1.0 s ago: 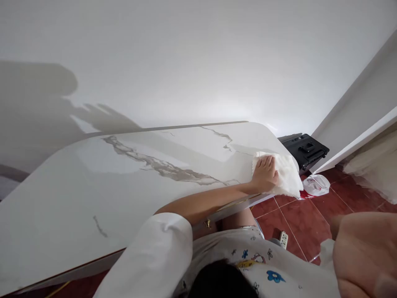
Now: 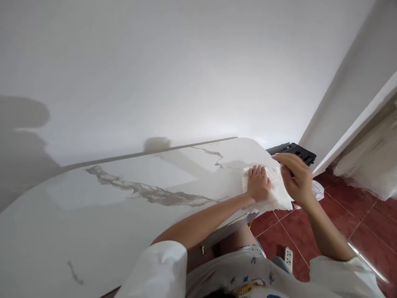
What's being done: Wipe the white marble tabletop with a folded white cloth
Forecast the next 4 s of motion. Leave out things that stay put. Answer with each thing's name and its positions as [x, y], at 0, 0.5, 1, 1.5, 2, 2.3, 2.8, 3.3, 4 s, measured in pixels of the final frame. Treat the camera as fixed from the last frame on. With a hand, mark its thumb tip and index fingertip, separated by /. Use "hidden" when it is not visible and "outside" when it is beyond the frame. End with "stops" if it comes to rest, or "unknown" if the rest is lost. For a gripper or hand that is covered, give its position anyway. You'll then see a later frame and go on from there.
folded white cloth: [268, 189] [242, 173] [224, 147] [224, 149] [249, 176] [255, 197] [219, 170] [202, 152] [208, 163]
left hand: [267, 179]/[263, 168] [244, 166]/[240, 156] [225, 141]/[226, 142] [228, 144]/[227, 142] [250, 169]/[246, 161] [256, 190]/[251, 176] [215, 162]/[220, 161] [203, 145]/[207, 147] [207, 157]/[211, 156]
right hand: [277, 173]/[267, 161] [250, 167]/[247, 158] [229, 140]/[225, 138] [229, 143]/[226, 140] [252, 166]/[246, 159] [258, 186]/[251, 174] [220, 162]/[218, 157] [207, 145]/[206, 146] [212, 157]/[210, 151]

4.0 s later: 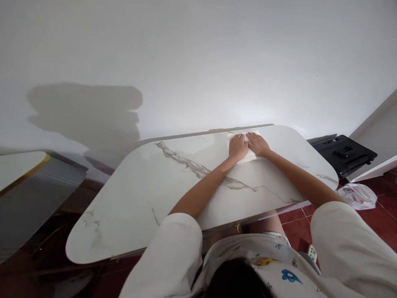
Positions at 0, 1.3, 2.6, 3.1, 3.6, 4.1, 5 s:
folded white cloth: [244, 147] [230, 142] [235, 179] [229, 181] [217, 142] [216, 136] [221, 204]
left hand: [244, 141]/[247, 140] [228, 137]/[233, 134] [233, 175]/[234, 163] [226, 176]/[228, 163] [215, 138]/[219, 132] [213, 131]/[218, 131] [217, 197]/[219, 181]
right hand: [248, 141]/[246, 135] [233, 137]/[230, 134] [237, 174]/[235, 161] [231, 175]/[228, 163] [220, 138]/[217, 135] [218, 131]/[217, 131] [221, 195]/[218, 180]

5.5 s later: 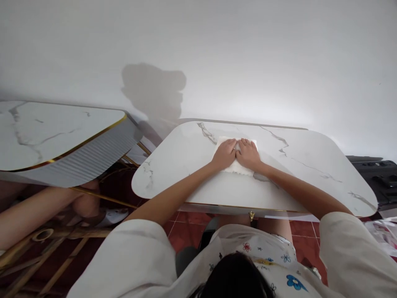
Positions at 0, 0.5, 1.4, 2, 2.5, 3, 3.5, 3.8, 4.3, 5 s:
folded white cloth: [236, 156] [233, 129] [227, 152] [211, 173] [214, 138] [214, 127] [204, 153] [187, 182] [193, 150] [193, 129]
left hand: [234, 149]/[239, 142] [229, 124]/[234, 119] [224, 147]/[231, 141] [205, 166]/[212, 156] [209, 131]/[215, 126] [211, 123]/[216, 119] [199, 147]/[206, 139] [182, 174]/[190, 160] [188, 143]/[195, 135] [187, 123]/[195, 119]
right hand: [239, 150]/[238, 141] [234, 124]/[235, 123] [227, 148]/[230, 139] [209, 167]/[212, 155] [213, 132]/[214, 127] [213, 124]/[216, 120] [201, 149]/[206, 138] [183, 177]/[189, 161] [191, 144]/[193, 136] [189, 124]/[193, 119]

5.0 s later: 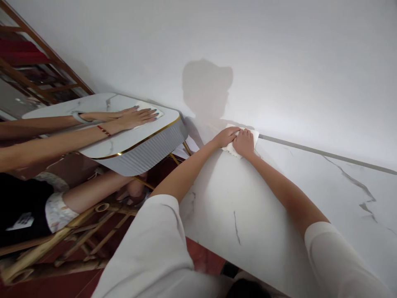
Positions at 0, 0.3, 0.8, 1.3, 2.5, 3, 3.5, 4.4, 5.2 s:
folded white cloth: [239, 142] [230, 150] [204, 192] [206, 216] [245, 146] [225, 200] [243, 193] [252, 143] [231, 201]
left hand: [236, 135]/[244, 131] [227, 146]/[233, 138] [198, 187]/[207, 170] [204, 201]/[208, 179] [242, 140]/[247, 135] [224, 189]/[230, 173] [243, 184]/[245, 171] [251, 134]/[256, 133] [230, 190]/[237, 174]
right hand: [237, 137]/[242, 130] [226, 148]/[234, 139] [198, 188]/[208, 169] [206, 213]/[212, 189] [243, 143]/[247, 135] [224, 197]/[231, 177] [244, 191]/[246, 173] [255, 137]/[255, 135] [233, 198]/[238, 179]

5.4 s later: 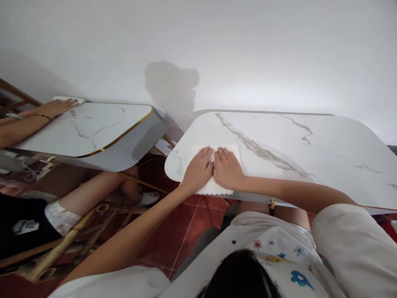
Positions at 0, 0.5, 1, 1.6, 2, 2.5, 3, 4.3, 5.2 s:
folded white cloth: [215, 170] [232, 140] [235, 117] [233, 133] [234, 171] [253, 151] [250, 121] [251, 170] [265, 125]
left hand: [211, 161]/[216, 148] [229, 133]/[232, 126] [233, 112]/[236, 108] [231, 127]/[235, 120] [232, 163]/[235, 150] [251, 149]/[252, 137] [249, 115]/[252, 111] [249, 163]/[252, 150] [265, 119]/[268, 114]
right hand: [214, 165]/[216, 151] [234, 135]/[232, 127] [236, 112]/[235, 109] [234, 129]/[235, 121] [236, 166]/[235, 151] [257, 150]/[253, 138] [252, 117]/[250, 110] [254, 165]/[251, 151] [268, 121]/[266, 113]

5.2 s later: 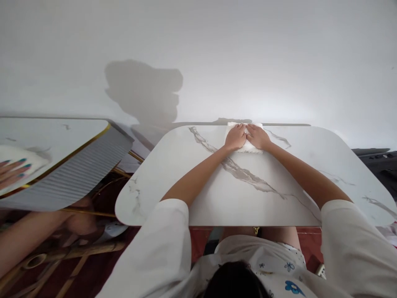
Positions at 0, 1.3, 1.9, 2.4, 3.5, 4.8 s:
folded white cloth: [245, 137] [252, 185] [261, 160] [255, 130] [267, 172] [269, 131]
left hand: [244, 132]/[247, 126] [250, 180]/[252, 165] [259, 155]/[261, 146] [255, 125]/[259, 125] [268, 170]/[269, 157] [271, 127]/[273, 123]
right hand: [247, 134]/[245, 125] [256, 180]/[253, 165] [264, 156]/[259, 146] [260, 125]/[256, 123] [272, 171]/[267, 157] [273, 125]/[269, 121]

